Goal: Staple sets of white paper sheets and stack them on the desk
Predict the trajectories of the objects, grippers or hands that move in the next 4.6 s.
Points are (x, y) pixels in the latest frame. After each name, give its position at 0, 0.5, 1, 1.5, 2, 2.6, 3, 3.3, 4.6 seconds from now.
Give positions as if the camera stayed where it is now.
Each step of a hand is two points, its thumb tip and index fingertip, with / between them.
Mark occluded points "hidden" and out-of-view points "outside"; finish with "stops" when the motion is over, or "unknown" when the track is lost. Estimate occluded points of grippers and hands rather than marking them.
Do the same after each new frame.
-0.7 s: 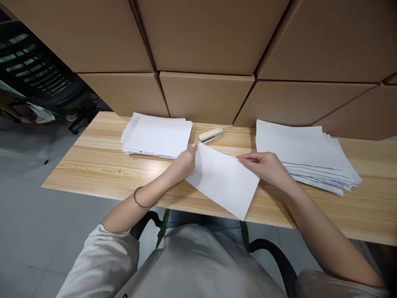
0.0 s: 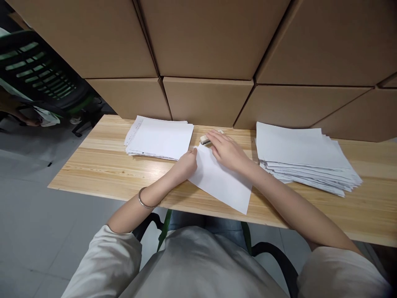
set of white paper sheets: (222, 180) (223, 174) (223, 174) (214, 162) (256, 145) (290, 146) stops
left hand: (194, 156)/(200, 154) (193, 154)/(198, 148) (194, 154)/(199, 148) (202, 149)/(207, 137) (202, 144)/(206, 135) (189, 144)/(181, 138) stops
right hand: (214, 147)/(205, 136) (212, 149)/(200, 140) (213, 149)/(200, 141) (209, 184)/(214, 154) (280, 166)/(269, 148) (298, 158)/(280, 149) stops

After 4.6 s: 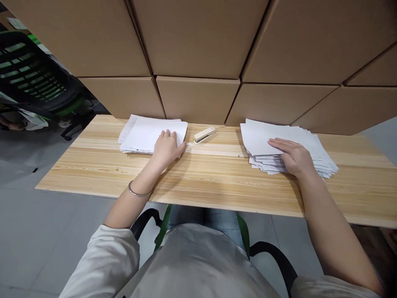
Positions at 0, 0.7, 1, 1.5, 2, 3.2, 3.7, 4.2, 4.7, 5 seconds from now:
white paper sheet: hidden (186, 144) (201, 149) (191, 177) (192, 179) (214, 165) (212, 173) (214, 165) (217, 156) (218, 156)
white paper sheet: hidden hidden hidden (150, 133) (150, 133) (154, 133) (180, 139) (202, 164) (217, 155) (217, 155)
left hand: (185, 142)/(176, 137) (201, 148)/(192, 161) (215, 178)/(210, 181) (183, 136)/(176, 129) (185, 142)/(175, 131) (169, 133)/(171, 140) (199, 156)/(201, 149) (226, 171)/(223, 171) (191, 143)/(185, 133) (195, 147)/(195, 146)
right hand: (282, 152)/(268, 143) (234, 151)/(224, 151) (211, 158)/(209, 154) (211, 170)/(214, 175) (210, 171)/(213, 174) (230, 154)/(236, 157) (222, 158)/(228, 165) unknown

